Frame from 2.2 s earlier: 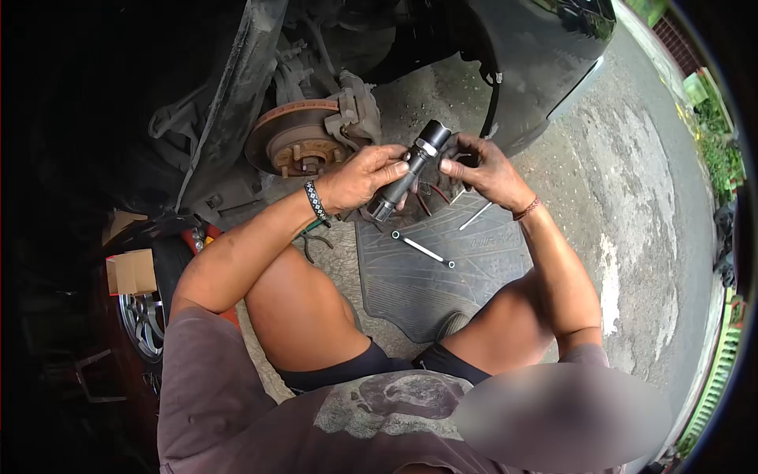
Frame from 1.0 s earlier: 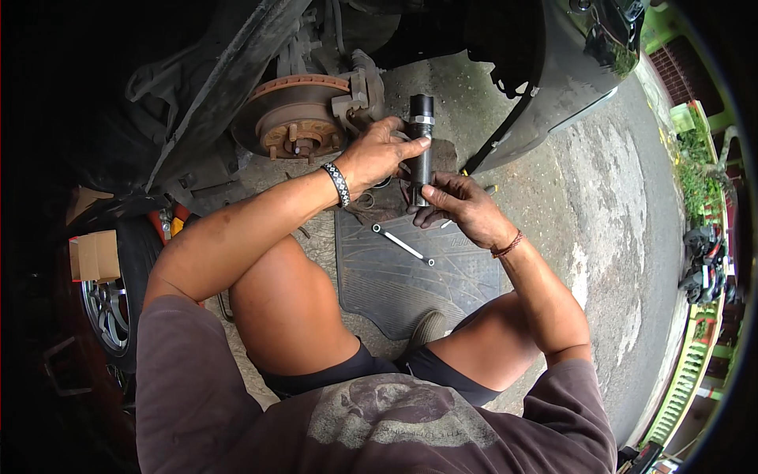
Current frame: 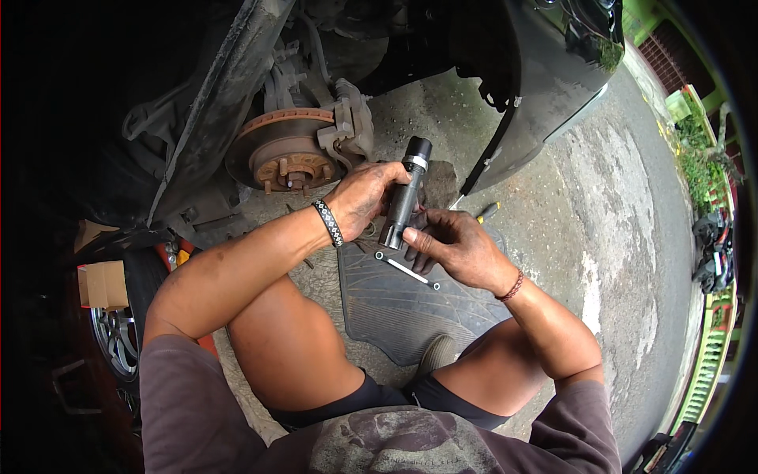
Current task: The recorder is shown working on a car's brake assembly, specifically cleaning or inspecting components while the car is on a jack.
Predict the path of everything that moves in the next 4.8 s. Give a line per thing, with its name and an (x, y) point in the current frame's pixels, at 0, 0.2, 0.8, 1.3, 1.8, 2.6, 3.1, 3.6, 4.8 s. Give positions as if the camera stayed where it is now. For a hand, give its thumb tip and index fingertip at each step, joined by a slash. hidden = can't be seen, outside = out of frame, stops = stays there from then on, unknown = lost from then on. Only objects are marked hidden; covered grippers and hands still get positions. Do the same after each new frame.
black flashlight with silver band: (406, 193) (418, 190) (279, 188) (200, 370) (190, 360) (184, 360) (191, 352) hidden hidden
ring-shaped clutch coil with red wire: hidden hidden (374, 202) (374, 202) (374, 202) (374, 202) (367, 204) (375, 201) (401, 219)
left hand: (409, 175)/(417, 185) (422, 191)/(425, 174) (259, 208)/(282, 149) (202, 374)/(193, 371) (197, 353)/(184, 360) (176, 365)/(163, 356) (125, 342)/(117, 327) (314, 360)/(324, 323) (365, 230)/(375, 183)
right hand: (407, 237)/(415, 241) (441, 206)/(448, 181) (434, 213)/(432, 196) (431, 257)/(431, 241) (438, 260)/(437, 245) (417, 258)/(420, 239) (355, 216)/(369, 186) (367, 217)/(379, 185) (439, 192)/(377, 183)

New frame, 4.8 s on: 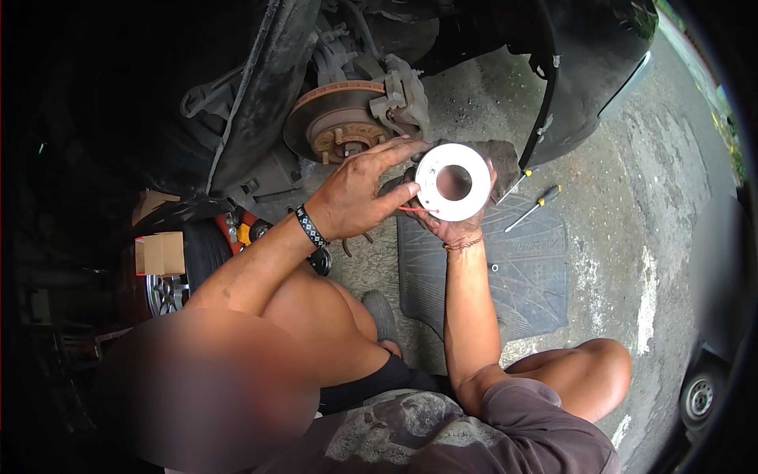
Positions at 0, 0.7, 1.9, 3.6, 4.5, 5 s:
ring-shaped clutch coil with red wire: (452, 182) (457, 188) (470, 146) (472, 137) (470, 40) (467, 17)
left hand: (415, 189)/(425, 144) (419, 196)/(429, 149) (413, 138)/(437, 149) (402, 131)/(397, 88) (380, 92)/(386, 65) (382, 96)/(388, 66)
right hand: (493, 160)/(431, 148) (496, 165)/(433, 154) (444, 187)/(503, 102) (445, 143)/(489, 133) (497, 29)/(459, 23) (476, 8)/(471, 3)

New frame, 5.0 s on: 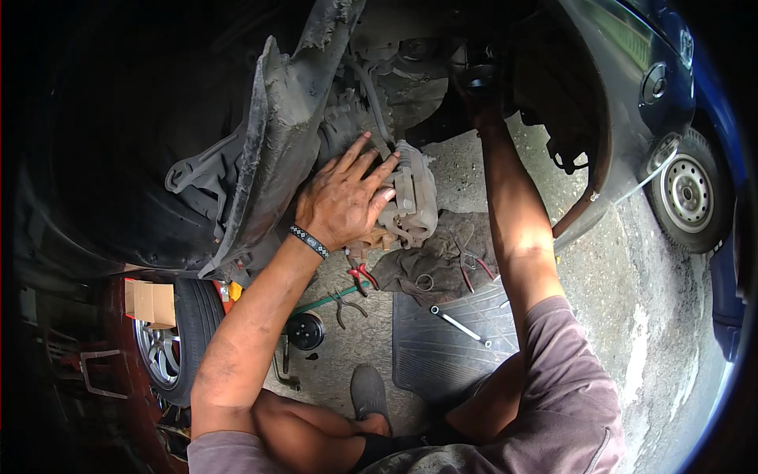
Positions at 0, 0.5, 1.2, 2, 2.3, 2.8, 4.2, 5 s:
left hand: (387, 192)/(395, 155) (384, 195)/(393, 156) (382, 195)/(391, 157) (366, 200)/(376, 164) unknown
right hand: (490, 70)/(484, 61) (472, 64)/(485, 45) (476, 52)/(489, 36) (460, 65)/(477, 56) (485, 40)/(510, 37) (503, 49)/(502, 35) (478, 50)/(508, 43) (473, 53)/(501, 34)

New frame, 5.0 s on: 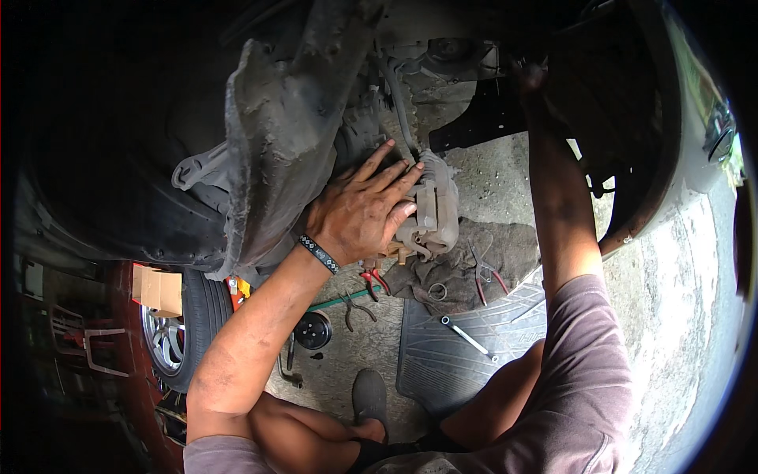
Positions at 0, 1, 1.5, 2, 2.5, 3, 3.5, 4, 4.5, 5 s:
thin metal snap ring: (437, 292) (437, 292) (437, 292) (417, 313) (382, 346) (379, 339) (370, 312) (364, 305) stops
snap ring pliers with dark red handles: (483, 271) (483, 271) (483, 271) (483, 271) (483, 271) (481, 276) (504, 275) (408, 330) (403, 327) (400, 326)
left hand: (408, 208)/(422, 166) (407, 199)/(419, 165) (410, 199)/(410, 164) (390, 309)/(393, 298) (394, 310)/(401, 320) (383, 313)/(399, 314) (386, 286)/(391, 286) (373, 278)/(381, 273) stops
right hand: (501, 58)/(531, 40) (473, 155)/(509, 145) (459, 269)/(469, 258) (431, 295)/(436, 293) (400, 321)/(407, 320) (473, 294)/(499, 264) (495, 287)/(497, 266) (430, 351)/(435, 312) (424, 350)/(432, 308) (423, 349)/(431, 311)

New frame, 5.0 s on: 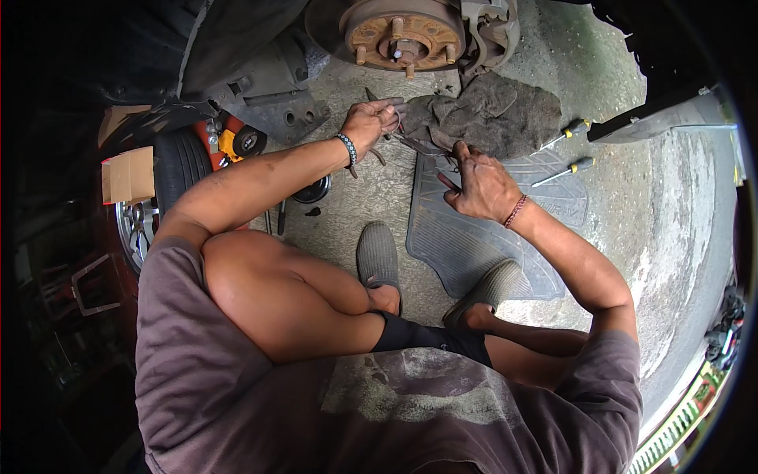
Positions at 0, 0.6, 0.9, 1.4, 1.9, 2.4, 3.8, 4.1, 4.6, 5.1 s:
left hand: (393, 107)/(400, 103) (400, 113)/(407, 110) (395, 116)/(395, 115) (392, 116)/(392, 112) (395, 119)/(397, 119) (395, 121)/(394, 119) (389, 119)/(390, 120) (393, 120)/(396, 123) (391, 119)/(395, 125) (396, 125)/(393, 120)
right hand: (455, 191)/(465, 146) (455, 186)/(465, 145) (461, 169)/(464, 141) stops

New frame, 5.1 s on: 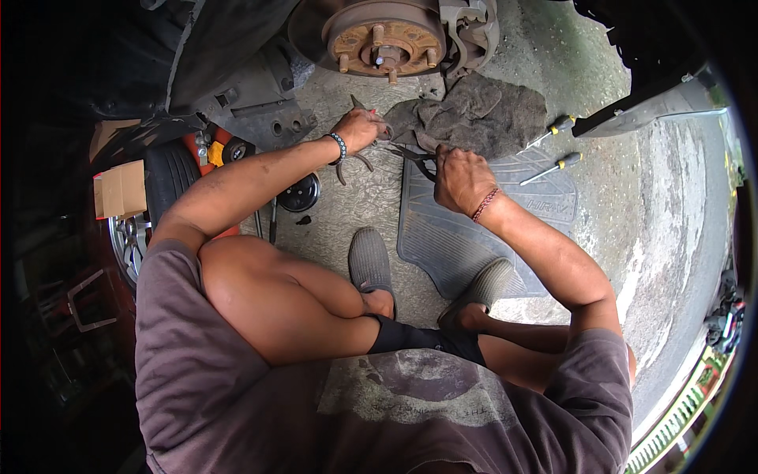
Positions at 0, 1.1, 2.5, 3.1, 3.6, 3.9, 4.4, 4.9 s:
snap ring pliers with dark red handles: (413, 156) (428, 150) (505, 120) outside outside outside outside outside
left hand: (383, 131)/(380, 126) (389, 121)/(383, 120) (392, 134)/(389, 136) (473, 19)/outside (468, 34)/outside (470, 32)/outside (468, 37)/outside (479, 34)/outside
right hand: (446, 170)/(447, 156) (453, 164)/(455, 139) (493, 131)/(503, 125) outside outside outside outside outside

